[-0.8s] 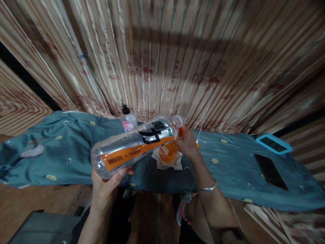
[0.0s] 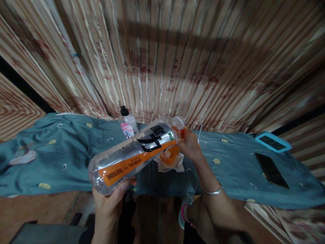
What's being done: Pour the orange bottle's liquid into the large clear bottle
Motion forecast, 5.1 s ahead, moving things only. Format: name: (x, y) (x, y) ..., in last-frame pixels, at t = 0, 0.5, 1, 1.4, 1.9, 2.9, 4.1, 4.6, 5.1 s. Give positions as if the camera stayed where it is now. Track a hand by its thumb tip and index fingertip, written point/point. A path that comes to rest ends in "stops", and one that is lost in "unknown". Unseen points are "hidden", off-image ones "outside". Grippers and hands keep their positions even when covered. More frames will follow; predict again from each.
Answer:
large clear bottle with orange and silver label: (135, 155) (135, 156) (134, 156) (134, 157) (133, 158) (131, 158) stops
left hand: (130, 176)/(126, 170) (131, 179)/(125, 172) (133, 179)/(123, 171) (133, 179)/(122, 171) (133, 178)/(121, 168) (129, 181)/(119, 166) (128, 182)/(121, 176) (129, 181)/(124, 181) (131, 178)/(123, 177)

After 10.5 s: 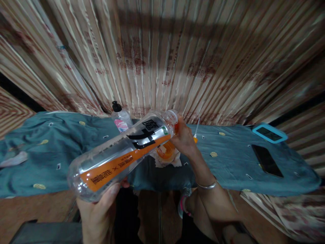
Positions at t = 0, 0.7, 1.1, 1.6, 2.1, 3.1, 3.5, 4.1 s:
left hand: (120, 178)/(116, 174) (122, 178)/(116, 172) (122, 180)/(115, 174) (123, 180)/(112, 170) (122, 178)/(106, 165) (118, 169)/(112, 164) (118, 172)/(101, 155) (117, 170)/(101, 152)
right hand: (162, 129)/(168, 114) (163, 129)/(164, 121) (164, 130)/(165, 127) stops

